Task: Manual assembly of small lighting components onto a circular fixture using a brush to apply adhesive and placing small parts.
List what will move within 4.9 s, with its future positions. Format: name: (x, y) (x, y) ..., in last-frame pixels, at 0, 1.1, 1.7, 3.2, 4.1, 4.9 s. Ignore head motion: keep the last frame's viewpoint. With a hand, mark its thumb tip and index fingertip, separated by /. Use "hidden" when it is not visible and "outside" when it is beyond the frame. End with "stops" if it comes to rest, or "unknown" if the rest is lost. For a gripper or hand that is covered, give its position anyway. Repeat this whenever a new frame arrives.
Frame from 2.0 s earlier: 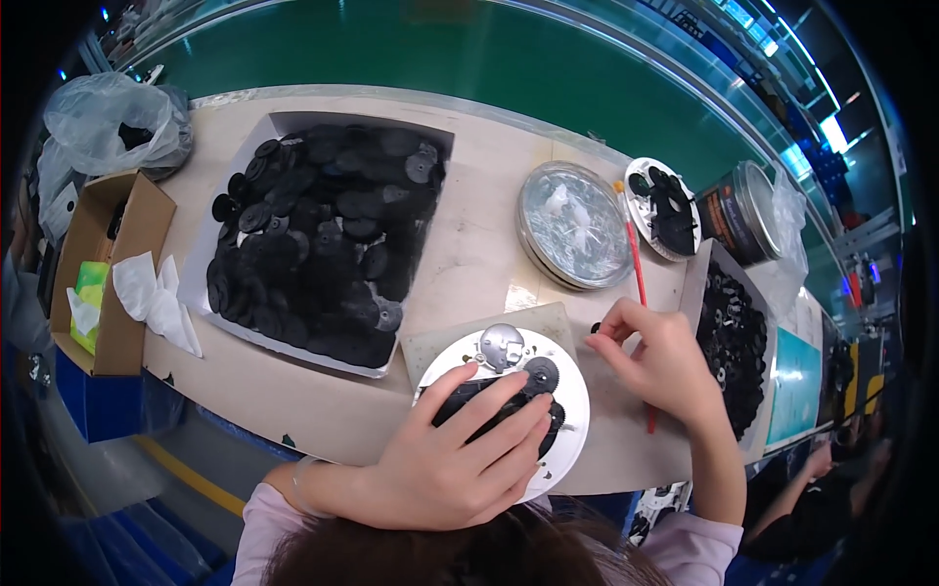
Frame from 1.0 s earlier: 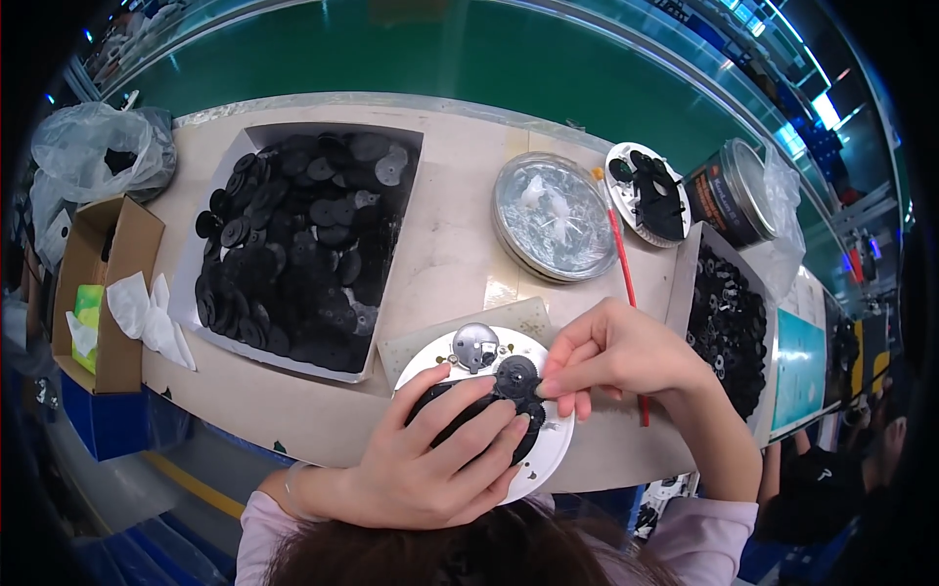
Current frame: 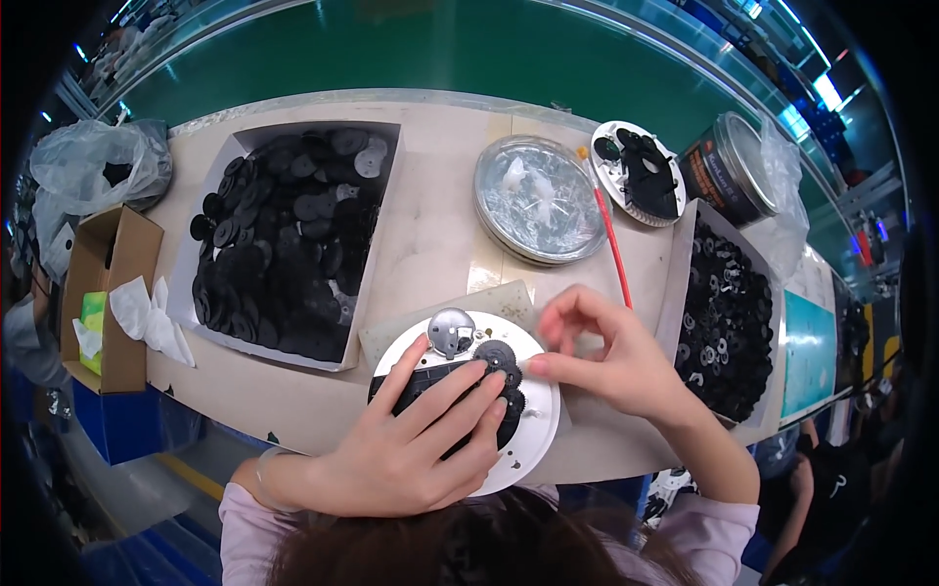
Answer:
red-handled brush: (619, 267) (619, 267) (619, 267) (701, 267) (694, 244) (661, 441)
right hand: (532, 360)/(546, 338) (559, 402)/(548, 368) (567, 415)/(537, 370) (710, 271)/(708, 255) (749, 245)/(728, 234) (725, 506)/(733, 455)

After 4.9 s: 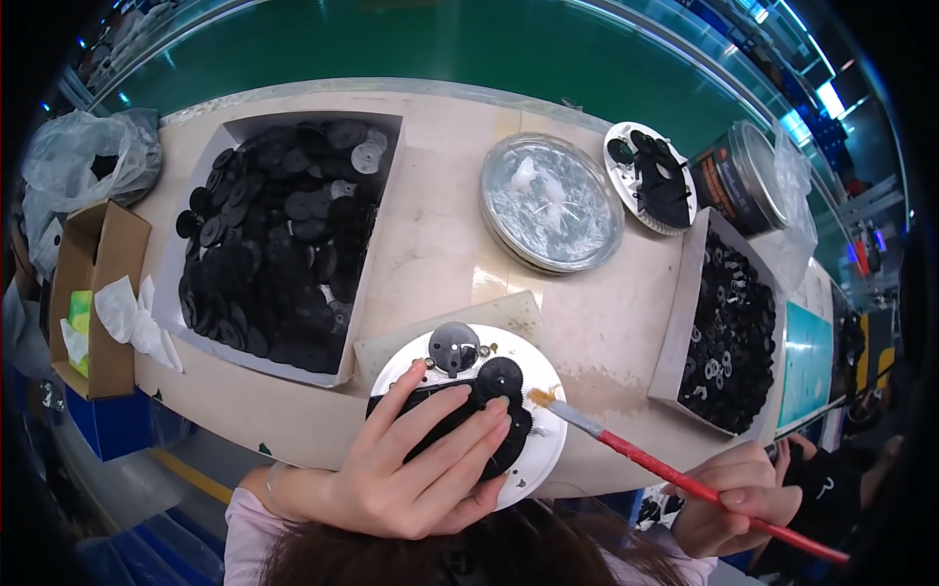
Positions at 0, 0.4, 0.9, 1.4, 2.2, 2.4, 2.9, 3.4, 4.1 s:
red-handled brush: (678, 479) (662, 490) (672, 499) (695, 426) (753, 402) (742, 279) (671, 226) stops
white circular fixture with black gears: (469, 416) (469, 416) (469, 416) (469, 416) (469, 416) (469, 416) (469, 416) (349, 115) (453, 22)
left hand: (488, 473)/(496, 426) (487, 475)/(495, 428) (486, 477)/(493, 429) (489, 477)/(493, 430) (491, 475)/(496, 429) (486, 471)/(491, 427) (482, 466)/(475, 388) (363, 118)/(356, 47) outside
right hand: (731, 536)/(741, 482) (684, 552)/(713, 497) (688, 557)/(716, 505) (735, 448)/(734, 421) (780, 424)/(769, 408) (731, 262)/(719, 242) (778, 247)/(752, 259) (793, 473)/(785, 472) (649, 475)/(655, 480)

